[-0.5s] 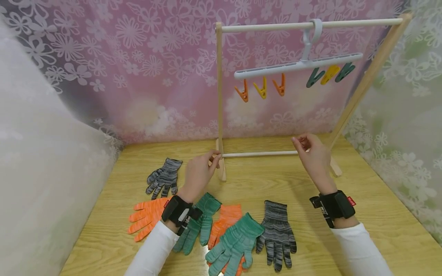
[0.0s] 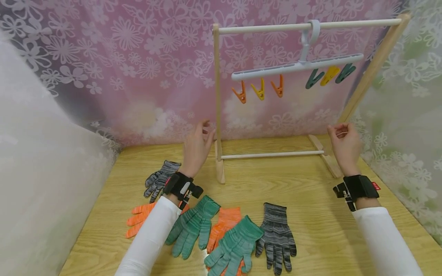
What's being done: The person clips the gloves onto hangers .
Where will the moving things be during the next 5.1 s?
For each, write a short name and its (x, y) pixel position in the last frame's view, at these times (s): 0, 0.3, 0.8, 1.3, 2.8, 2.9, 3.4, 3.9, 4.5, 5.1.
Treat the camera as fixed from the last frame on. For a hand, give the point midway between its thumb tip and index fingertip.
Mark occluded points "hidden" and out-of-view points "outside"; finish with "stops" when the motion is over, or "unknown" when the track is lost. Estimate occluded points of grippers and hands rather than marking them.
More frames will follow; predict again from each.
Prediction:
wooden rack with white rails: (308, 27) (308, 27) (308, 27) (309, 27) (289, 29) (286, 29) (276, 30) (262, 30) (251, 32) (246, 32)
pale blue hanger with colored clips: (302, 67) (302, 67) (303, 67) (302, 66) (285, 69) (283, 69) (274, 70) (261, 71) (251, 72) (247, 73)
left hand: (216, 126) (220, 119) (222, 116) (222, 118) (208, 120) (206, 120) (198, 122) (188, 123) (180, 125) (176, 126)
right hand: (335, 127) (349, 116) (346, 115) (339, 118) (326, 124) (324, 125) (317, 127) (308, 128) (301, 128) (299, 128)

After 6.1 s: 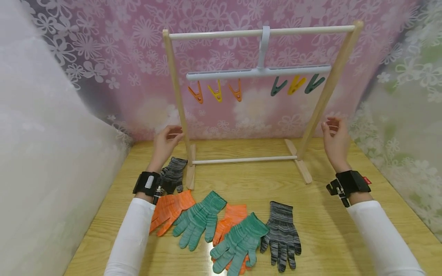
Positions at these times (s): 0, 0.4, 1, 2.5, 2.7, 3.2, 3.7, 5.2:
gray striped glove: (173, 175) (173, 175) (173, 175) (167, 173) (167, 174) (168, 178) (169, 183) (169, 179)
left hand: (186, 131) (178, 135) (169, 145) (182, 183) (181, 185) (182, 188) (173, 169) (178, 160)
right hand: (327, 120) (313, 109) (219, 111) (195, 98) (196, 99) (201, 103) (205, 107) (206, 111)

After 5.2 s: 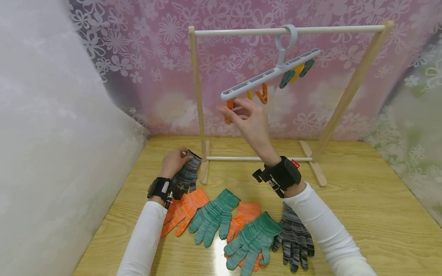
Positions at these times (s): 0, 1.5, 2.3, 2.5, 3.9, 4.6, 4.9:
gray striped glove: (188, 172) (214, 158) (223, 151) (224, 149) (226, 146) (228, 145) (230, 146)
left hand: (194, 154) (221, 141) (226, 129) (225, 127) (225, 118) stops
right hand: (227, 107) (229, 105) (231, 104) (231, 105) (232, 108) (235, 112) (247, 111)

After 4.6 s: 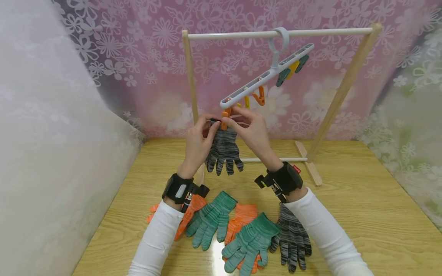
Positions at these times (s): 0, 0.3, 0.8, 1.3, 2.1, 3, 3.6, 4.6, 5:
gray striped glove: (224, 146) (226, 147) (227, 147) (228, 148) (236, 146) stops
orange knit glove: (189, 212) (189, 212) (189, 212) (189, 212) (189, 212) (189, 212) (186, 210) (188, 201) (191, 194)
left hand: (222, 122) (223, 122) (221, 124) (221, 127) (205, 143) (205, 179) (203, 193) (201, 183) (202, 173)
right hand: (230, 114) (242, 112) (248, 104) (242, 101) (245, 102) stops

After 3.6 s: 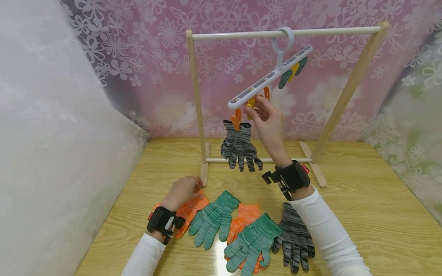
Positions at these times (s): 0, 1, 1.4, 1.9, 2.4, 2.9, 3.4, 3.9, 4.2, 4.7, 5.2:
orange knit glove: (189, 209) (192, 200) (194, 193) (204, 183) (212, 172) (216, 163) (220, 161) (241, 162) (254, 133) stops
left hand: (206, 193) (204, 183) (205, 172) (216, 164) (221, 153) (228, 142) (231, 138) (232, 128) (236, 123) (235, 122) (239, 120)

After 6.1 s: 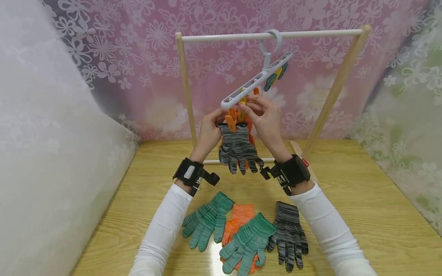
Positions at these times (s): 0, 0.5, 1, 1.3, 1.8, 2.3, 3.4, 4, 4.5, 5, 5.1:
left hand: (234, 115) (234, 117) (236, 120) (236, 123) (234, 124) (232, 126) (226, 137) (227, 170) (226, 189) (224, 196) (224, 197)
right hand: (245, 102) (246, 102) (246, 104) (254, 102) (271, 90) (258, 93) stops

